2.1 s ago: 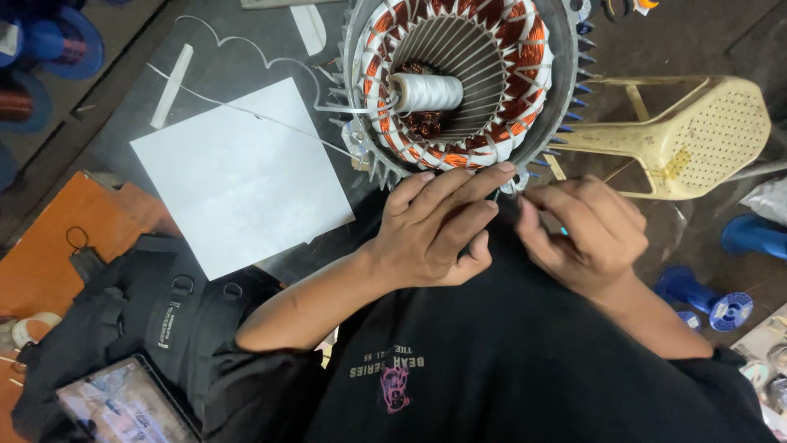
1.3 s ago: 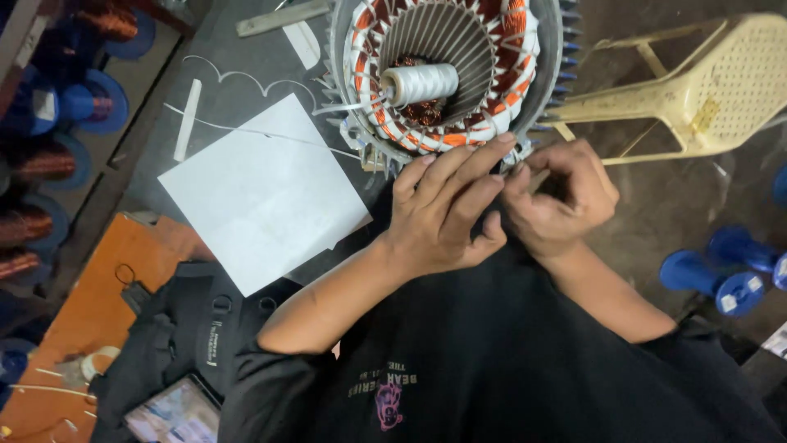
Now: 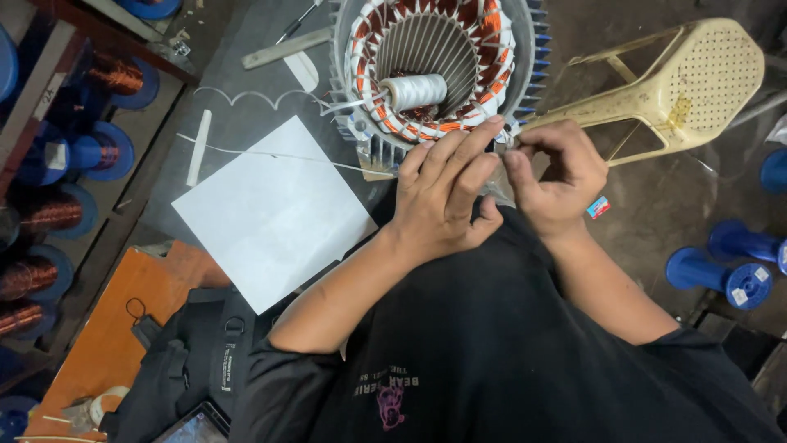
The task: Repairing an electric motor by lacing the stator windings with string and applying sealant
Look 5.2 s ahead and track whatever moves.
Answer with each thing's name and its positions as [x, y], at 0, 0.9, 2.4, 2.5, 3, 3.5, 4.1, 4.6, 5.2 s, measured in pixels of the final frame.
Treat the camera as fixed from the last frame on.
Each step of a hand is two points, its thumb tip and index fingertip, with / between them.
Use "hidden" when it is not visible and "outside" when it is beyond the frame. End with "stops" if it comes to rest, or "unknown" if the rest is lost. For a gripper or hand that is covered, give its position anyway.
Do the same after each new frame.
white plastic lacing needle: hidden [525, 145] [509, 128] [508, 131] [506, 142] [504, 152] [507, 142] [517, 127] [513, 137]
white lacing string: [504, 145] [509, 131] [501, 132] [502, 153] [502, 148] [502, 150] [495, 163] [508, 106] [512, 121]
left hand: [491, 192]/[499, 153] [488, 191]/[492, 162] [491, 192]/[497, 152] [491, 194]/[495, 152] [494, 202]/[495, 158] [507, 203]/[508, 152] [512, 204]/[513, 141] [526, 179]/[530, 171] [484, 172]/[508, 173]
right hand: [508, 148]/[520, 139] [535, 158]/[556, 135] [500, 146]/[505, 135] [507, 159]/[513, 149] [513, 150]/[523, 130] [493, 168]/[514, 137] [510, 153]/[516, 136] [528, 78]/[490, 90] [500, 107]/[488, 106]

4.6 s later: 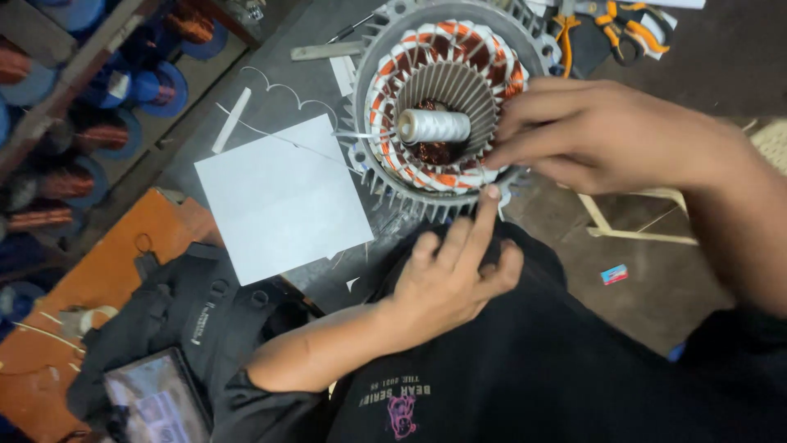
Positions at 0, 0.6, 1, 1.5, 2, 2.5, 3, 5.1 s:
white lacing string: [497, 185] [482, 188] [495, 199] [492, 205] [467, 231] [469, 233] [484, 221] [500, 203]
left hand: [498, 255]/[503, 249] [463, 234]/[483, 243] [476, 243]/[482, 227] [449, 268]/[477, 210] [447, 270]/[485, 200] [444, 273]/[479, 211] [504, 228]/[478, 214] [484, 209]/[480, 200]
right hand: [522, 165]/[484, 165] [493, 180]/[483, 175] [507, 219]/[525, 200] [488, 213]/[486, 205] [492, 213]/[511, 206] [502, 214]/[530, 201] [534, 270]/[546, 224] unknown

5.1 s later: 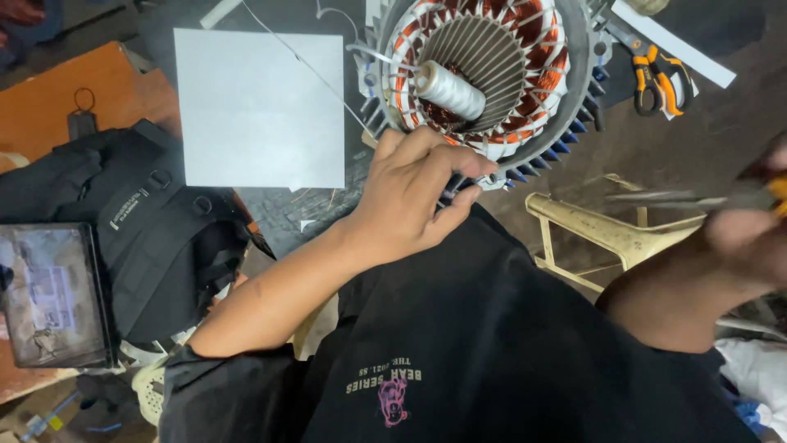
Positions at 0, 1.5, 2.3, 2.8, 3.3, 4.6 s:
white lacing string: [494, 182] [493, 181] [486, 197] [497, 201] [495, 189] [488, 197]
left hand: [476, 183]/[476, 173] [469, 187]/[476, 171] [471, 191]/[475, 177] [481, 205]/[478, 183] [444, 229]/[478, 180] [445, 231]/[478, 181]

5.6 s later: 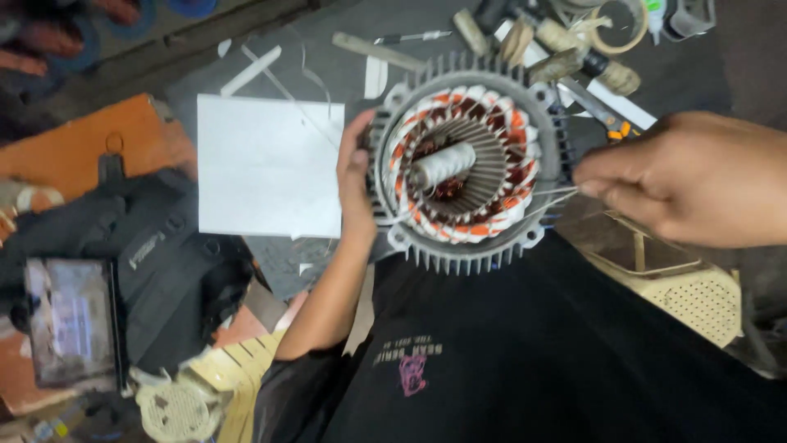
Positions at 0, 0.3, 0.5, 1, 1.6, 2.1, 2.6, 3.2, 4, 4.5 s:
white plastic lacing needle: [568, 192] [563, 190] [579, 201] [589, 152] [534, 170] [540, 175] [546, 179] [552, 177] [561, 181] [572, 186]
white lacing string: [541, 201] [557, 204] [560, 215] [565, 184] [538, 192] [534, 217] [531, 208] [527, 206] [539, 206] [529, 203]
left hand: [360, 149]/[374, 114] [516, 218]/[533, 195] [552, 213]/[556, 213] [558, 189]/[539, 203] [534, 158]/[537, 158] [615, 162]/[613, 181] [526, 199]/[538, 188] [490, 220]/[492, 213] [526, 202]/[535, 192] [503, 177]/[496, 194]
right hand: [607, 190]/[595, 197] [656, 189]/[583, 182] [671, 191]/[604, 173] [650, 180]/[656, 151] [538, 197]/[532, 196] [521, 204]/[516, 199] [524, 205]/[518, 211] [525, 207]/[518, 214] [542, 198]/[530, 202] [556, 194]/[540, 193]

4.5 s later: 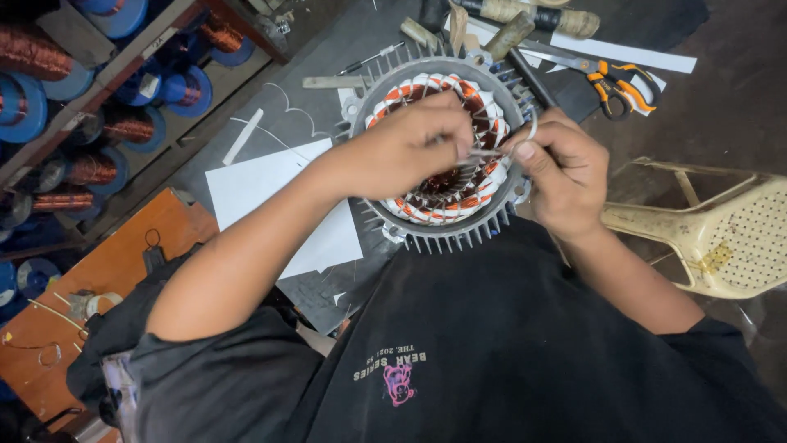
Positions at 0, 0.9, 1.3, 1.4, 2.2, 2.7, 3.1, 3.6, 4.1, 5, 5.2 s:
white plastic lacing needle: [531, 128] [602, 107] [572, 170] [569, 174] [578, 180] [596, 159] [603, 153] [604, 153] [571, 159] [548, 194] [561, 191]
white lacing string: [487, 154] [479, 149] [526, 175] [525, 176] [537, 169] [546, 172] [550, 170] [551, 168] [530, 171] [524, 173] [532, 165]
left hand: [459, 141]/[460, 160] [473, 117]/[472, 112] [482, 170]/[451, 175] [482, 169]/[449, 178] [525, 148]/[490, 177] [492, 159]/[444, 152] [496, 166]/[448, 162] [494, 165]/[470, 146] [472, 161]/[505, 119] [480, 143]/[518, 137] [485, 152]/[516, 141]
right hand: [518, 140]/[505, 146] [615, 132]/[603, 145] [586, 195]/[575, 191] [583, 193]/[573, 191] [592, 177]/[614, 204] [624, 148]/[673, 175] [643, 150]/[681, 171] [652, 151]/[692, 161] [615, 47]/[645, 5] [537, 177]/[533, 162] [548, 175]/[545, 170]

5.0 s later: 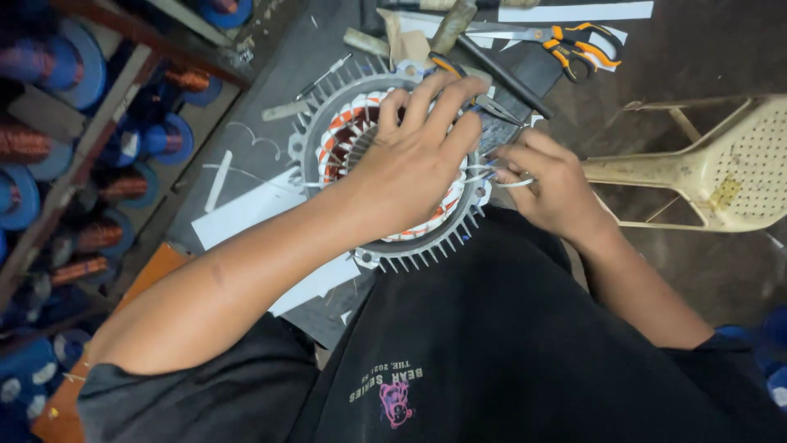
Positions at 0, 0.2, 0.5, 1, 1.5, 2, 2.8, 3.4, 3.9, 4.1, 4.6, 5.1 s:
white plastic lacing needle: [516, 183] [527, 180] [487, 138] [489, 142] [495, 144] [496, 172] [479, 154] [455, 165] [459, 158] [456, 158] [461, 148] hidden
white lacing string: [482, 172] [488, 164] [478, 151] [471, 140] [476, 149] [474, 160] [461, 156] [452, 171] [453, 169] [453, 171] [456, 161] [480, 183]
left hand: [428, 155]/[462, 143] [436, 162]/[462, 148] [444, 175]/[470, 121] [448, 169]/[445, 158] [447, 163]/[462, 147] [451, 173]/[485, 124] [452, 174]/[465, 132] [446, 161]/[450, 131] [455, 165]/[442, 127] [459, 155]/[440, 127] [452, 157]/[438, 124] [458, 174]/[417, 90]
right hand: [500, 171]/[494, 156] [508, 169]/[505, 164] [492, 122]/[487, 116] [493, 136]/[496, 126] [470, 170]/[492, 145] [494, 146]/[498, 143] [475, 164]/[474, 159] [452, 164]/[467, 146] [463, 165]/[457, 148] [450, 165]/[451, 159] [445, 173]/[467, 164] [518, 202]/[480, 175]

